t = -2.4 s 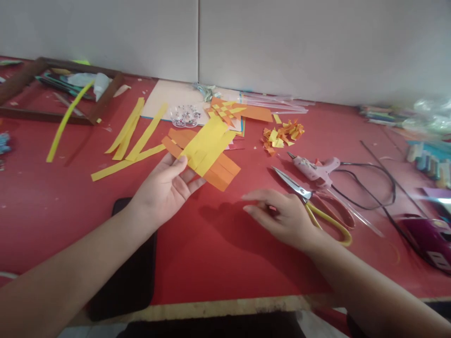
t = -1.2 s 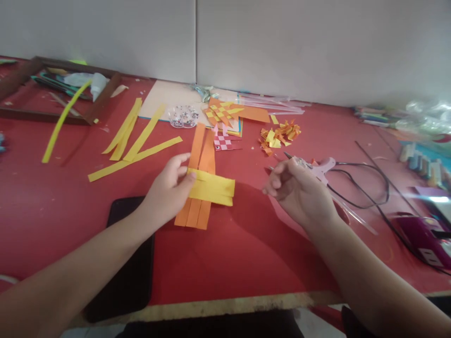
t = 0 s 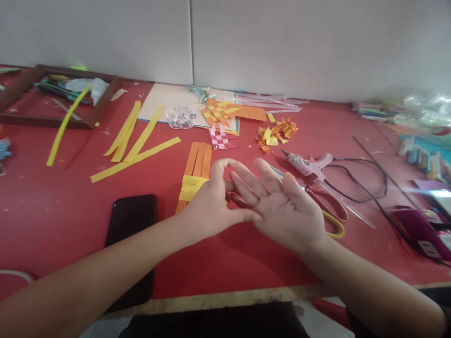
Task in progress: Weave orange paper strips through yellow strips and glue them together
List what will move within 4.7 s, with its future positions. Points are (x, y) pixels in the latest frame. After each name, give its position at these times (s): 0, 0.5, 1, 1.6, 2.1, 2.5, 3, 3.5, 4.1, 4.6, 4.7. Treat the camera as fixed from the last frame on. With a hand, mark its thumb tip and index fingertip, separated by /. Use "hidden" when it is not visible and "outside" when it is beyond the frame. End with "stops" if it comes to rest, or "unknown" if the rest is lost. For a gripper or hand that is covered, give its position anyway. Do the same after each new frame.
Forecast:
yellow and orange woven paper strips: (195, 187) (195, 187) (195, 187) (195, 187) (195, 187) (195, 187) (196, 188) (230, 210) (222, 204) (220, 208) (218, 207)
left hand: (263, 216)/(239, 170) (245, 195)/(237, 160) (240, 180)/(237, 178) (245, 183)/(235, 189) (242, 189)/(241, 177) (236, 185)/(242, 172) (196, 191)/(183, 176) (209, 220)/(222, 205) (217, 213)/(222, 200) (213, 206)/(218, 198) (211, 206)/(214, 195)
right hand: (282, 172)/(246, 159) (281, 175)/(253, 160) (287, 169)/(283, 156) (256, 183)/(248, 180) (245, 198)/(240, 191) (262, 167)/(260, 167) (270, 129)/(269, 131) (237, 188)/(218, 182) (240, 202)/(235, 191) (220, 242)/(217, 196) (220, 240)/(219, 199)

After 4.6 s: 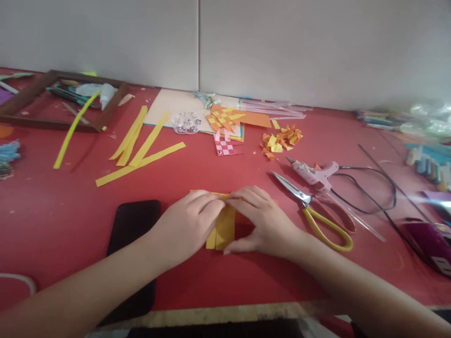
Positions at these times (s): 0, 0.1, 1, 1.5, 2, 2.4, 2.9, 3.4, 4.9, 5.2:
yellow and orange woven paper strips: (223, 216) (221, 215) (227, 218) (228, 218) (226, 214) (230, 211) (230, 200) (225, 206) (223, 201) (228, 209)
left hand: (216, 214)/(222, 206) (214, 213)/(218, 202) (217, 223)/(217, 211) (216, 222)/(217, 211) (220, 217)/(217, 194) (211, 211)/(217, 215) (211, 212)/(218, 214) (212, 198)/(204, 181) (214, 196)/(203, 171) (214, 211)/(209, 184)
right hand: (223, 251)/(221, 204) (223, 249)/(223, 207) (250, 204)/(253, 201) (251, 201)/(252, 201) (253, 198)/(249, 195) (266, 203)/(264, 210) (273, 205)/(276, 211) (304, 188)/(295, 188) (271, 212)/(261, 205) (266, 222)/(258, 216)

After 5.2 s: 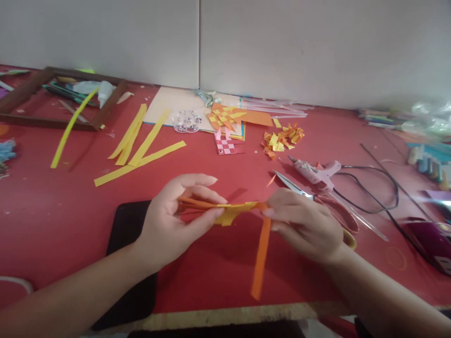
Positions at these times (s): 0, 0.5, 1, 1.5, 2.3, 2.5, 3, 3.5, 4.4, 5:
yellow and orange woven paper strips: (233, 209) (237, 212) (229, 217) (225, 221) (227, 223) stops
left hand: (217, 211)/(212, 184) (219, 219)/(219, 200) (216, 207)/(209, 191) (211, 207)/(212, 208) (218, 223)/(215, 225) (227, 242)/(213, 242) (229, 267)/(214, 242) (217, 222)/(219, 213) (218, 213)/(213, 217) (219, 212)/(213, 214)
right hand: (270, 222)/(262, 216) (271, 233)/(260, 236) (266, 208)/(253, 197) (225, 252)/(229, 221) (233, 218)/(232, 222) (233, 218)/(232, 221) (229, 214)/(230, 219) (232, 207)/(232, 217) (235, 229)/(233, 231) (238, 228)/(235, 231)

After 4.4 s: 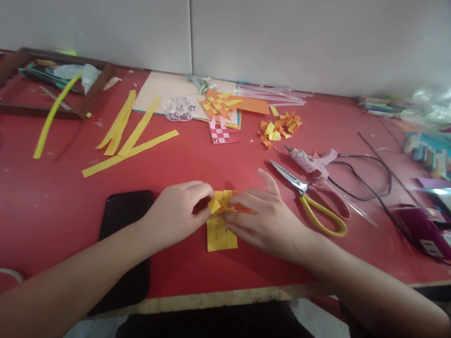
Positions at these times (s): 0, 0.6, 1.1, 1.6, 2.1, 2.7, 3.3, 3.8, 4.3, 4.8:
yellow and orange woven paper strips: (221, 215) (220, 215) (220, 214) (221, 214) (220, 214) (221, 214) (221, 213) (221, 215) (220, 215) (219, 199)
left hand: (211, 203)/(207, 206) (213, 201)/(206, 204) (211, 200)/(207, 204) (211, 198)/(208, 203) (211, 198)/(207, 202) (210, 196)/(206, 200) (214, 208)/(216, 183) (208, 210)/(214, 210) (202, 208)/(216, 207) (210, 190)/(202, 165)
right hand: (228, 218)/(227, 220) (231, 217)/(229, 219) (233, 216)/(228, 221) (232, 214)/(230, 222) (232, 214)/(228, 221) (233, 214)/(227, 219) (234, 212)/(232, 218) (231, 205)/(225, 206) (234, 206)/(225, 206) (235, 199)/(226, 198)

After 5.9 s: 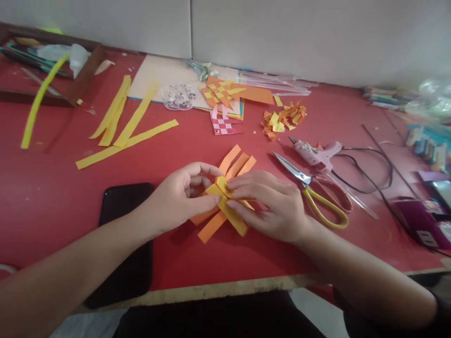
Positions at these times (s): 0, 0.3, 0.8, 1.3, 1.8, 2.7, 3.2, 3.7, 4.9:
yellow and orange woven paper strips: (225, 195) (227, 196) (224, 197) (223, 194) (224, 197) (227, 203) (225, 203) (225, 205) (225, 228)
left hand: (223, 196)/(219, 177) (224, 198)/(219, 178) (225, 203)/(218, 176) (223, 200)/(219, 170) (223, 205)/(225, 175) (225, 206)/(228, 184) (225, 206)/(227, 184) (228, 206)/(226, 179) (229, 229)/(227, 199)
right hand: (234, 202)/(232, 202) (236, 198)/(229, 199) (236, 198)/(229, 198) (231, 200)/(227, 198) (233, 201)/(231, 205) (238, 201)/(234, 205) (233, 207)/(231, 205) (234, 203)/(230, 206) (235, 224)/(236, 230)

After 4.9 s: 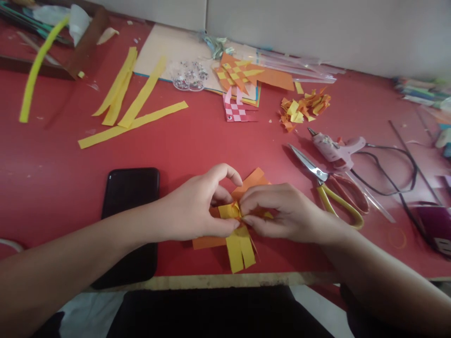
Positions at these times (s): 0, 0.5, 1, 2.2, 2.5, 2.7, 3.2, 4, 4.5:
yellow and orange woven paper strips: (235, 221) (235, 235) (235, 243) (234, 196) (232, 196) (231, 196) (233, 196) stops
left hand: (238, 222)/(238, 191) (237, 240)/(242, 199) (234, 243)/(244, 203) (226, 185)/(235, 180) (217, 174)/(219, 136) (216, 173)/(215, 128) (218, 174)/(225, 172) (220, 175)/(228, 151) (217, 175)/(225, 150)
right hand: (245, 217)/(246, 223) (249, 230)/(251, 236) (250, 233)/(251, 238) (267, 174)/(256, 168) (258, 174)/(262, 174) (256, 178)/(259, 175) (260, 175)/(267, 166) (254, 178)/(250, 166) (244, 188)/(234, 181)

